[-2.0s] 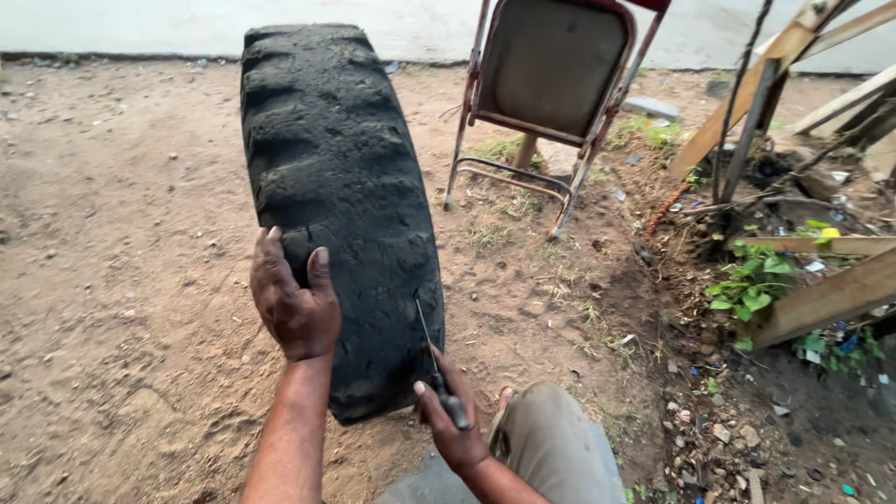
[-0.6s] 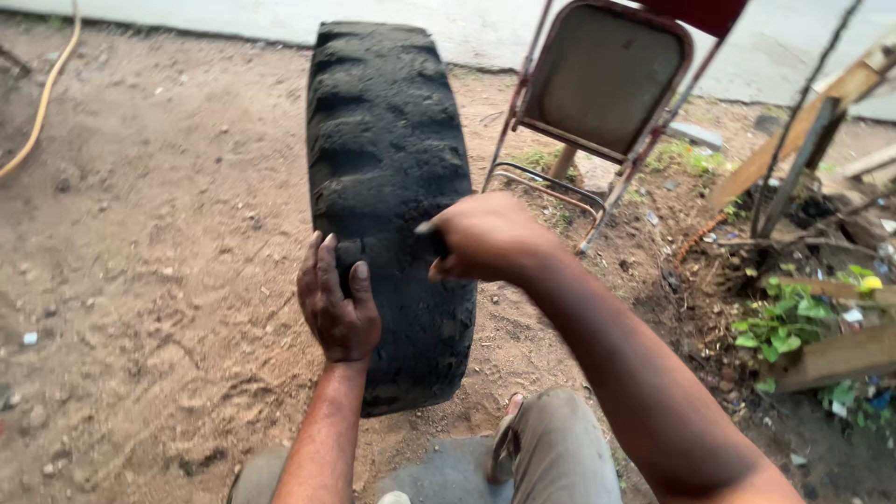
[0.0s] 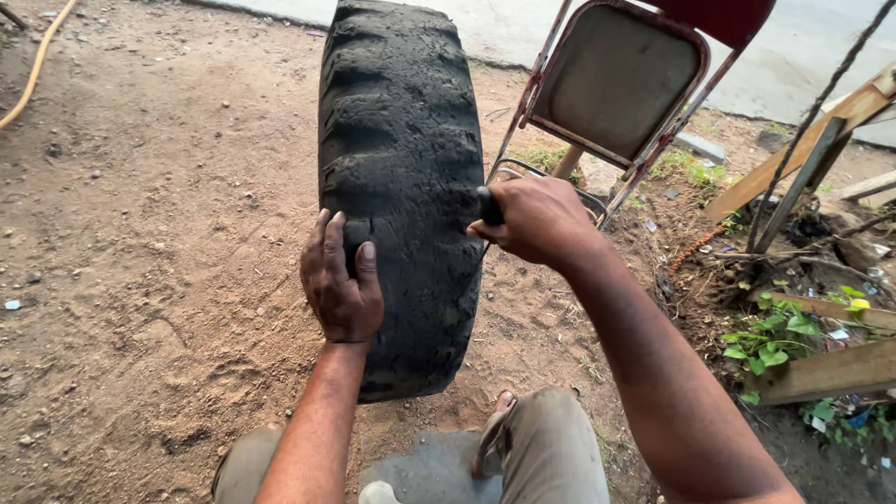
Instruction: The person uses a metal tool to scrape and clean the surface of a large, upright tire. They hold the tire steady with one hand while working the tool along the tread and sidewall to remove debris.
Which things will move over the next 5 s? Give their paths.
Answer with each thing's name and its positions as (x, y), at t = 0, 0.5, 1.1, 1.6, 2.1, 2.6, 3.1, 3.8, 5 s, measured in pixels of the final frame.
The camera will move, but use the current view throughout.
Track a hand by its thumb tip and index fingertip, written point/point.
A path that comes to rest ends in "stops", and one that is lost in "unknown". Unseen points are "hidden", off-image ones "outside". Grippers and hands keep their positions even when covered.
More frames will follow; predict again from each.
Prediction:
pointed metal tool with dark handle: (489, 210) (480, 222) (441, 240) (516, 251) (525, 341) (441, 359) (439, 361) (520, 369) (489, 347)
left hand: (368, 242)/(341, 214) (366, 244)/(338, 216) (369, 250)/(340, 220) (368, 250)/(339, 220) (368, 225)/(338, 197) stops
right hand: (468, 232)/(500, 217) (463, 249)/(490, 235) (458, 246)/(436, 247) (509, 265)/(523, 266) (514, 353)/(523, 330) (423, 378)/(461, 331) (419, 365)/(459, 326) (503, 366)/(514, 335) (469, 352)/(485, 308)

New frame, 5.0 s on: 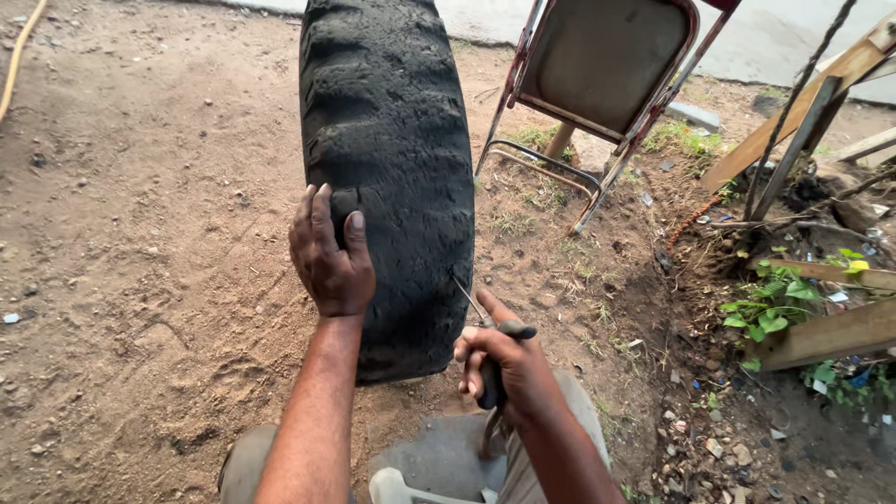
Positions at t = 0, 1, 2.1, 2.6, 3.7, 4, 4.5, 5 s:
pointed metal tool with dark handle: (490, 329) (440, 328) (478, 320) (467, 321) (480, 317) (499, 321) (504, 328) (510, 325)
right hand: (470, 335)/(484, 291) (427, 359)/(464, 302) (485, 318)/(480, 331) (477, 311)/(469, 323) (491, 316)/(487, 326) (509, 321)/(509, 320) stops

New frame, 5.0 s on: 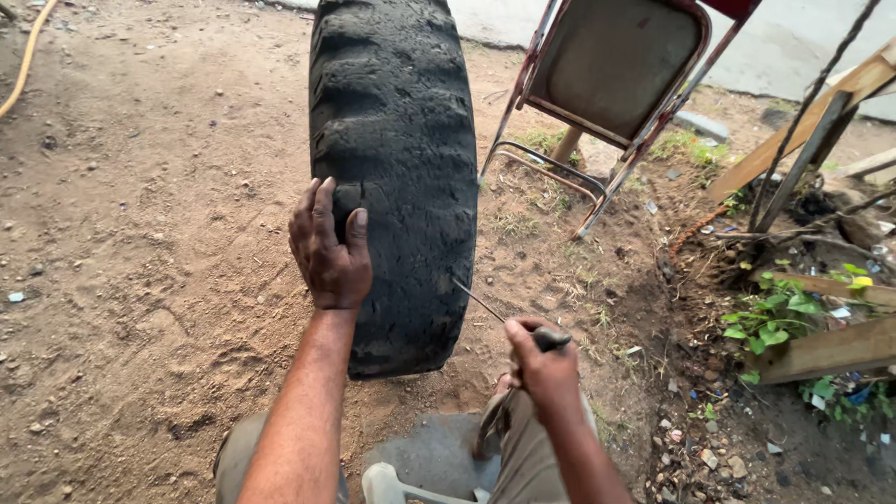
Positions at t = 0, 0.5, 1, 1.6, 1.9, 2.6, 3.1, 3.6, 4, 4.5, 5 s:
pointed metal tool with dark handle: (512, 328) (515, 322) (475, 328) (439, 317) (417, 320) (453, 309) (491, 321) (511, 343) (499, 322) (497, 364) (500, 339)
right hand: (511, 330)/(510, 329) (517, 325)/(515, 320) (469, 342)/(480, 316) (394, 307)/(446, 292) (370, 317)/(454, 292) (438, 349)/(466, 282) (478, 329)/(482, 308) (508, 313)/(492, 311) (497, 323)/(485, 319) (472, 357)/(466, 355) (487, 349)/(478, 341)

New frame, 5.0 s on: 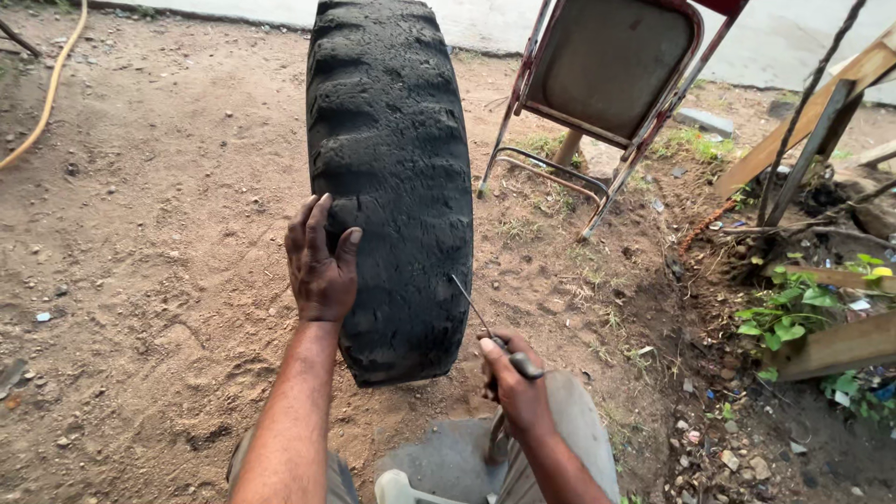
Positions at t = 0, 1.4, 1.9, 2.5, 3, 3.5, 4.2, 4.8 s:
large worn black tire: (391, 186) (392, 190) (392, 192) (397, 195) (382, 206) (386, 196) stops
pointed metal tool with dark handle: (498, 343) (427, 361) (403, 383) (468, 371) (487, 361) (474, 329) (467, 338) (428, 349)
left hand: (359, 232)/(325, 198) (359, 214)/(318, 179) (347, 284)/(320, 248) (347, 284)/(320, 248) (373, 262)/(318, 221) (376, 222)/(328, 189) (378, 233)/(333, 215) (376, 234)/(334, 215)
right hand: (486, 353)/(478, 345) (414, 369)/(418, 361) (384, 405)/(400, 355) (451, 384)/(466, 339) (486, 372)/(474, 337) (468, 347)/(469, 307) (457, 346)/(461, 308) (418, 365)/(449, 316)

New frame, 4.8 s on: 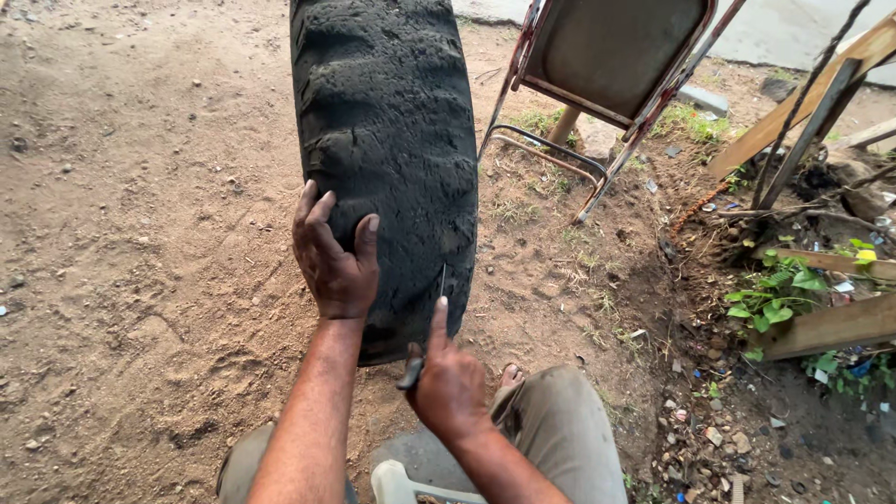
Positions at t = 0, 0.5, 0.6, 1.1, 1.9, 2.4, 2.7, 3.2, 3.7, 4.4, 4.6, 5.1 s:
large worn black tire: (389, 171) (388, 163) (387, 164) (396, 146) (380, 176) (385, 159) (389, 152) (384, 151) (400, 149) (382, 162) (380, 152) (380, 152)
pointed metal tool with dark handle: (427, 336) (449, 340) (473, 332) (472, 342) (461, 327) (414, 316) (410, 309) (481, 298) (485, 302) (484, 273) (461, 299) (470, 300)
left hand: (374, 215)/(329, 194) (371, 224)/(327, 203) (372, 227)/(329, 207) (383, 241)/(338, 221) (358, 217)/(320, 200) (359, 191)/(322, 174) (363, 187)/(325, 169) (356, 194)/(319, 176) (376, 208)/(338, 189) (359, 179)/(319, 160) (357, 179)/(316, 160) (358, 188)/(317, 168)
right hand: (416, 352)/(449, 302) (445, 361)/(458, 301) (471, 354)/(464, 290) (469, 357)/(475, 309) (460, 345)/(459, 296) (397, 333)/(442, 283) (393, 331)/(438, 282) (462, 310)/(468, 273) (474, 311)/(480, 287) (476, 279)/(472, 256) (455, 309)/(459, 270) (459, 316)/(467, 278)

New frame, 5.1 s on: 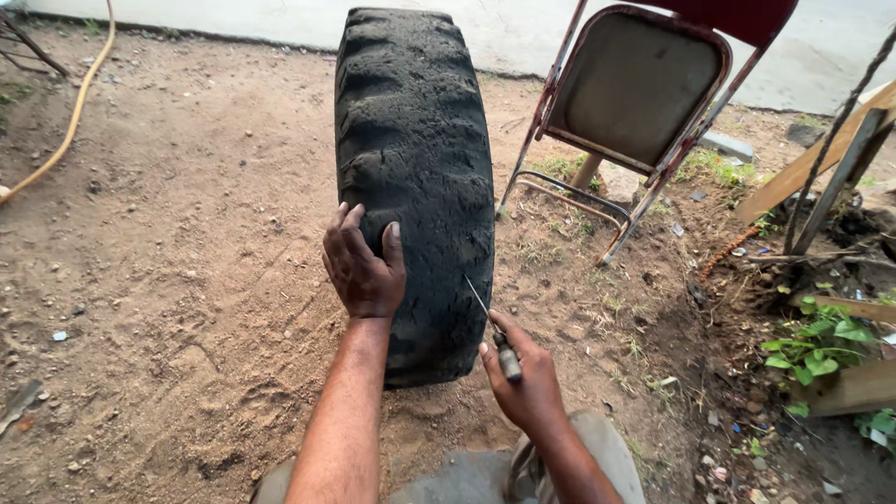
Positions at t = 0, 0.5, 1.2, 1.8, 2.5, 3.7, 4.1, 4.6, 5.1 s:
large worn black tire: (416, 193) (417, 196) (413, 202) (415, 208) (421, 201) (412, 212) (422, 205) (410, 215) (418, 215)
pointed metal tool with dark handle: (497, 333) (509, 342) (501, 336) (504, 336) (532, 340) (506, 329) (517, 331) (516, 262) (480, 268)
left hand: (395, 225)/(359, 207) (397, 235)/(362, 216) (392, 238)/(359, 220) (391, 235)/(357, 217) (396, 235)/(359, 217) (385, 218)/(349, 202) (397, 224)/(359, 205) (386, 241)/(352, 225) (396, 261)/(359, 244)
right hand: (486, 348)/(494, 312) (496, 354)/(502, 319) (489, 338)/(490, 311) (488, 334)/(489, 306) (516, 344)/(515, 314) (491, 333)/(493, 305) (508, 330)/(496, 302) (518, 281)/(505, 273) (498, 292)/(500, 280)

